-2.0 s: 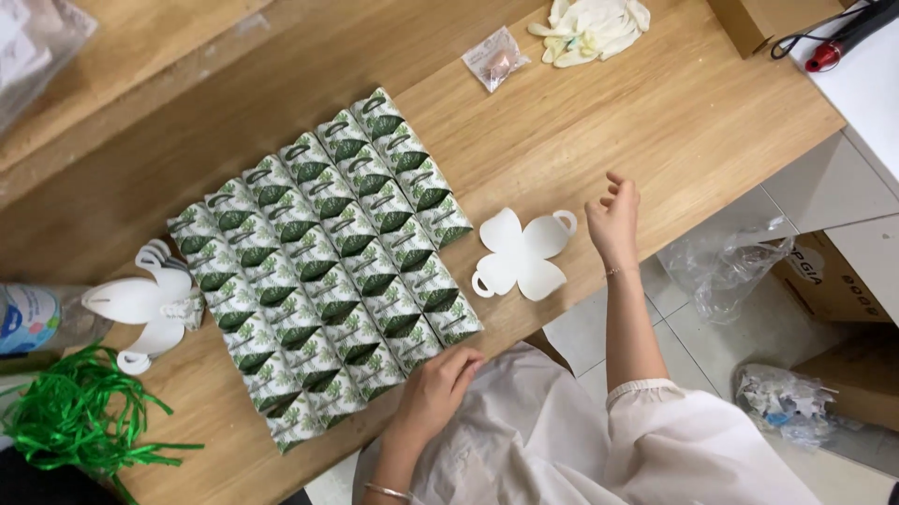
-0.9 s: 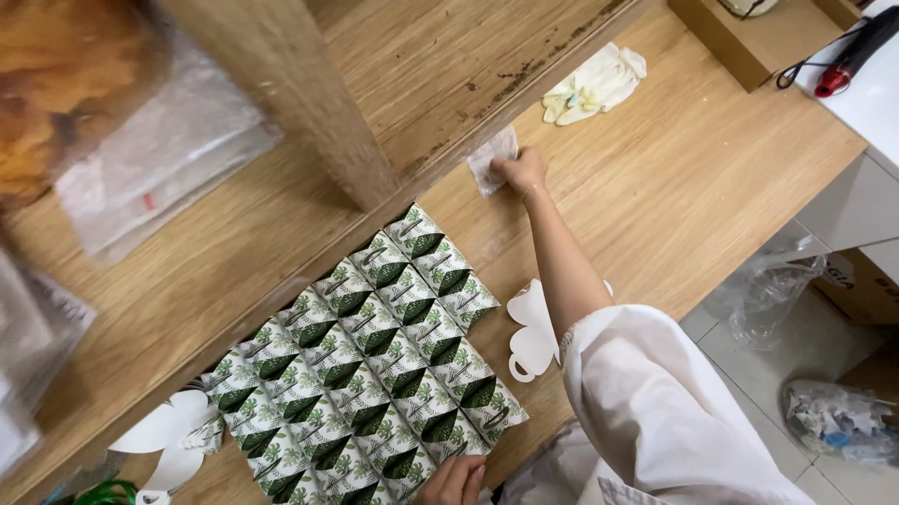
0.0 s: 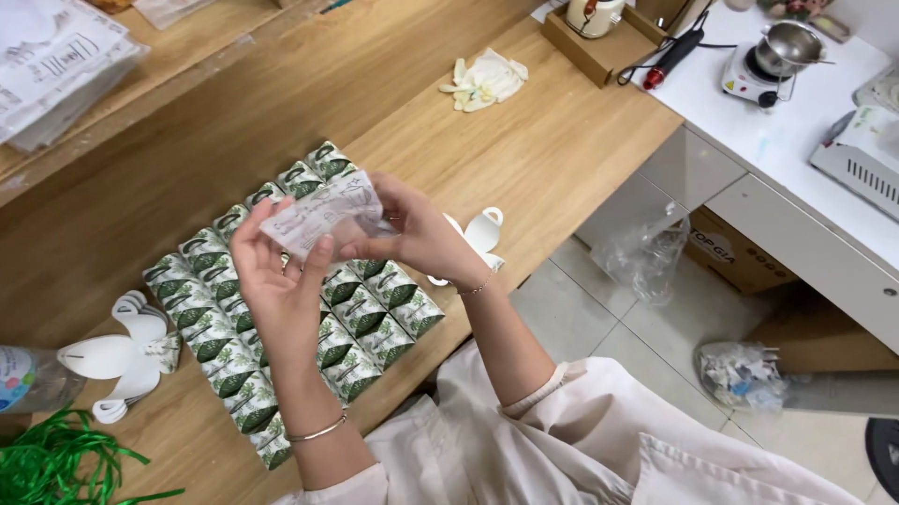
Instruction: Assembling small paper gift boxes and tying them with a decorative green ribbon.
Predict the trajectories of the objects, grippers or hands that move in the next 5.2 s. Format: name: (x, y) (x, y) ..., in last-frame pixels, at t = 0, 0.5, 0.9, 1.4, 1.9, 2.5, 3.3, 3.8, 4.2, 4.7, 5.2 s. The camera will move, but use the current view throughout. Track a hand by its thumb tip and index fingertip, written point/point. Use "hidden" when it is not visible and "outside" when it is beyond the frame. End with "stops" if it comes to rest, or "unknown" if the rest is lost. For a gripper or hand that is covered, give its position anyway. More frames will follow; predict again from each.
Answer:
small clear plastic packet with printed card: (329, 217) (413, 233) (426, 245) (413, 253) (405, 246) (390, 232) (378, 242) (377, 229) (395, 229) (486, 234) (528, 237)
green and white leaf-print paper gift box: (478, 245) (478, 245) (478, 245) (478, 245) (478, 245) (478, 245) (478, 245) (478, 245) (478, 245) (478, 245) (515, 241)
left hand: (329, 241)/(269, 216) (394, 227)/(379, 213) (444, 284)/(429, 237) (432, 281)/(411, 240) (421, 269)/(390, 230) (401, 249)/(351, 214) (404, 254)/(362, 220) (393, 241)/(345, 211) (412, 240)/(369, 208) (467, 244)/(444, 229) (508, 251)/(482, 222)
right hand: (352, 252)/(349, 173) (435, 221)/(434, 201) (452, 211)/(448, 211) (455, 211)/(456, 220) (440, 223)/(438, 208) (412, 242)/(411, 212) (423, 218)/(429, 218) (425, 210)/(430, 215) (434, 217)/(418, 208) (515, 220)/(502, 220) (533, 219)/(533, 224)

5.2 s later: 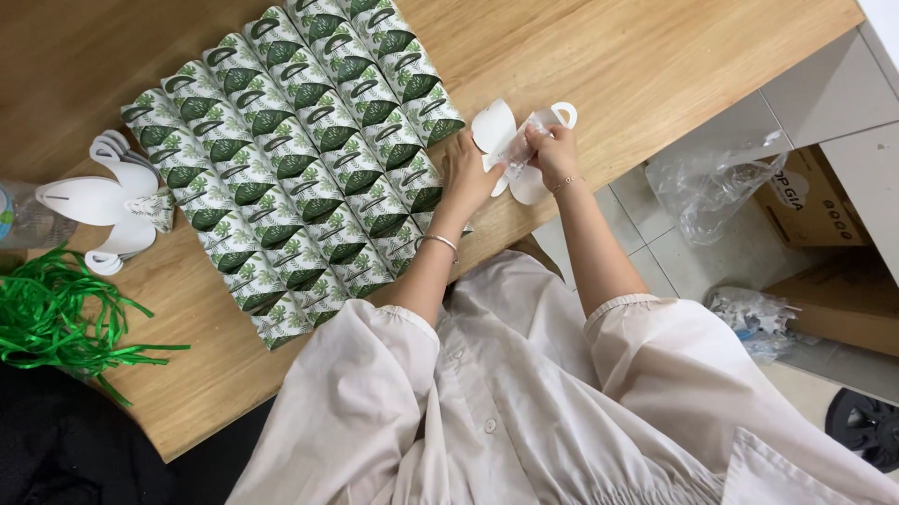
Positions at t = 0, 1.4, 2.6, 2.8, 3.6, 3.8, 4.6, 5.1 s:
small clear plastic packet with printed card: (524, 146) (512, 175) hidden hidden hidden hidden hidden hidden
green and white leaf-print paper gift box: (514, 151) (506, 167) (494, 170) (490, 165) (492, 167) (499, 173) (403, 226) (316, 284)
left hand: (502, 165)/(471, 132) (509, 169)/(469, 175) (508, 181)/(459, 153) (510, 188)/(464, 152) (520, 199)/(468, 163) (521, 200)/(468, 163) (439, 189)/(419, 147) (381, 210)/(377, 185)
right hand: (529, 124)/(528, 130) (523, 164)/(544, 164) (524, 180)/(525, 165) (516, 187)/(513, 148) (514, 174)/(514, 161) (529, 168)/(528, 157) (453, 168)/(443, 158) (407, 177)/(402, 166)

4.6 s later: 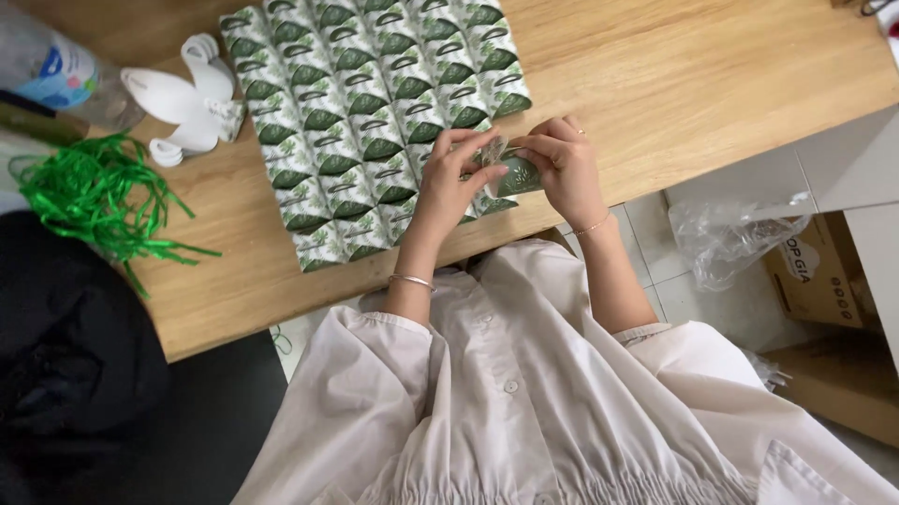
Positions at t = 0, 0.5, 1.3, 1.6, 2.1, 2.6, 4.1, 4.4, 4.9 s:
green and white leaf-print paper gift box: (514, 167) (462, 184) (457, 192) (449, 181) (449, 173) (459, 171) (466, 177) (472, 175) (541, 145)
left hand: (505, 169)/(496, 126) (450, 176)/(452, 151) (452, 166)/(440, 165) (446, 162)/(436, 160) (432, 154)/(424, 152) (437, 153)/(432, 152) (447, 155)/(449, 131) (453, 153)/(447, 133) (411, 225)/(414, 215)
right hand: (521, 153)/(515, 140) (476, 153)/(474, 141) (470, 167)/(474, 152) (449, 173)/(448, 147) (476, 161)/(471, 138) (485, 164)/(487, 113) (470, 173)/(474, 164) (473, 176)/(479, 165) (543, 136)/(547, 131)

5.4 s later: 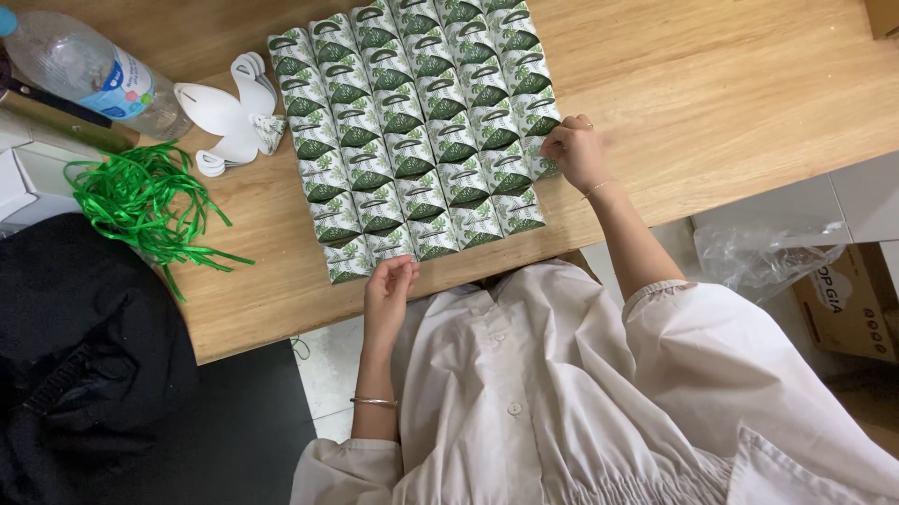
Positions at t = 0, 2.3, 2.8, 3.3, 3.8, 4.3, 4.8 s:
green and white leaf-print paper gift box: (542, 157) (547, 143) (547, 143) (547, 143) (547, 143) (547, 143) (552, 128)
green ribbon strand: hidden (213, 249) (234, 244) (385, 287) (462, 255) (596, 197) (592, 171)
left hand: (407, 266)/(411, 260) (279, 252)/(254, 242) (274, 251)/(252, 246) (392, 283)/(369, 268) (447, 254)/(437, 239) (463, 262)/(438, 244) (464, 235)/(449, 218)

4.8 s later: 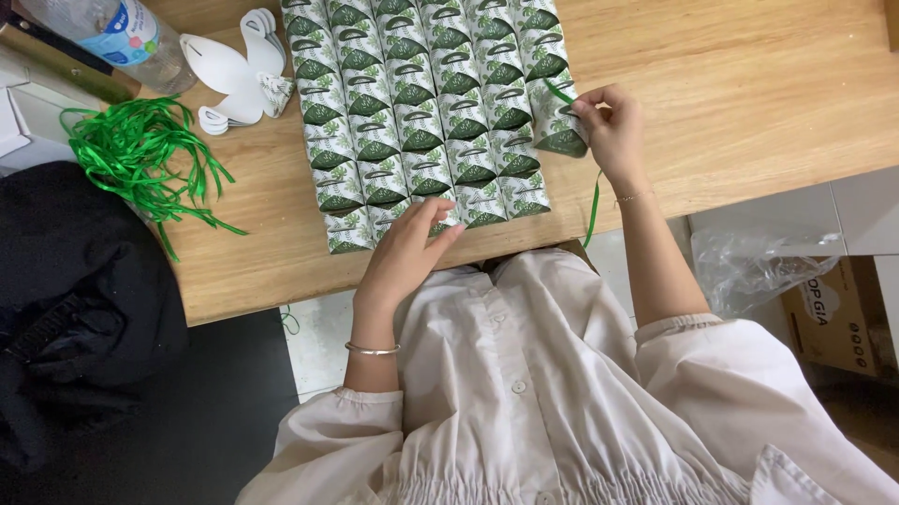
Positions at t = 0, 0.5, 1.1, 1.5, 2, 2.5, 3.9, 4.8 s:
green and white leaf-print paper gift box: (560, 126) (455, 208) (460, 178) (464, 190) (468, 178) (442, 169) (442, 176) (437, 168)
green ribbon strand: (597, 175) (523, 187) (527, 186) (539, 189) (528, 192) (506, 189) (432, 165) (441, 175)
left hand: (462, 229)/(448, 210) (448, 191)/(438, 173) (446, 168)/(440, 166) (458, 173)/(453, 172) (448, 160)/(446, 164) (431, 146)/(423, 139) (361, 141)/(361, 133) (368, 189)/(370, 173)
right hand: (574, 106)/(577, 109) (448, 184)/(447, 179) (467, 182)/(470, 179) (469, 179)/(468, 174) (460, 196)/(458, 173) (442, 189)/(435, 157) (471, 209)/(467, 203) (463, 193)/(463, 197)

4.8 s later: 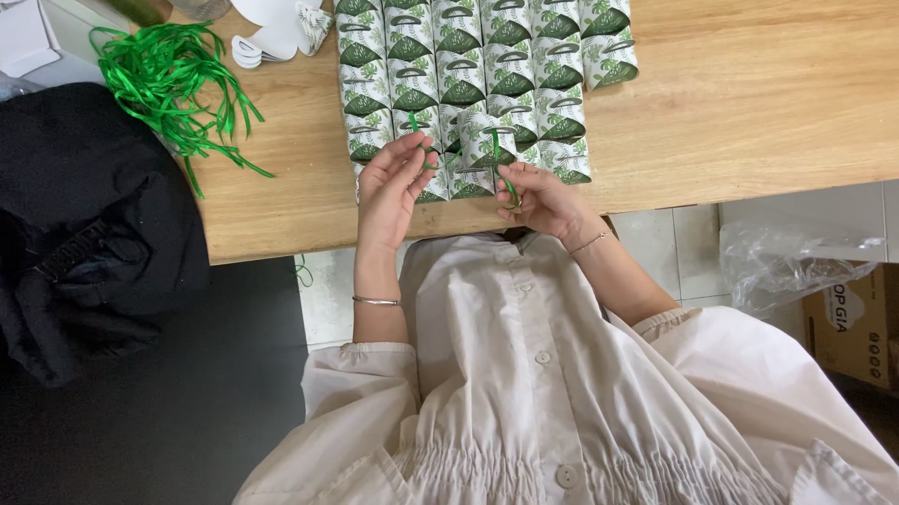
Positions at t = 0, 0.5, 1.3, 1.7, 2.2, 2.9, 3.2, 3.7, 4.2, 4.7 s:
green ribbon strand: (493, 146) (487, 154) (492, 167) (494, 188) (493, 176) (495, 146) (493, 158) (492, 161) (496, 150) (495, 151)
left hand: (416, 154)/(419, 138) (451, 190)/(454, 176) (460, 168)/(471, 164) (495, 150)/(495, 147) (489, 157)/(493, 155) (489, 165)/(493, 167) (484, 160)/(488, 161) (495, 155)/(491, 150) (479, 149)/(483, 150) (487, 153)/(487, 149)
right hand: (508, 169)/(508, 173) (499, 183)/(499, 178) (499, 171)/(494, 171) (502, 179)/(496, 179) (504, 181)/(504, 180) (501, 151)/(498, 150) (503, 148)/(496, 147) (506, 146)/(500, 147) (511, 146)/(520, 140) (508, 152)/(500, 135)

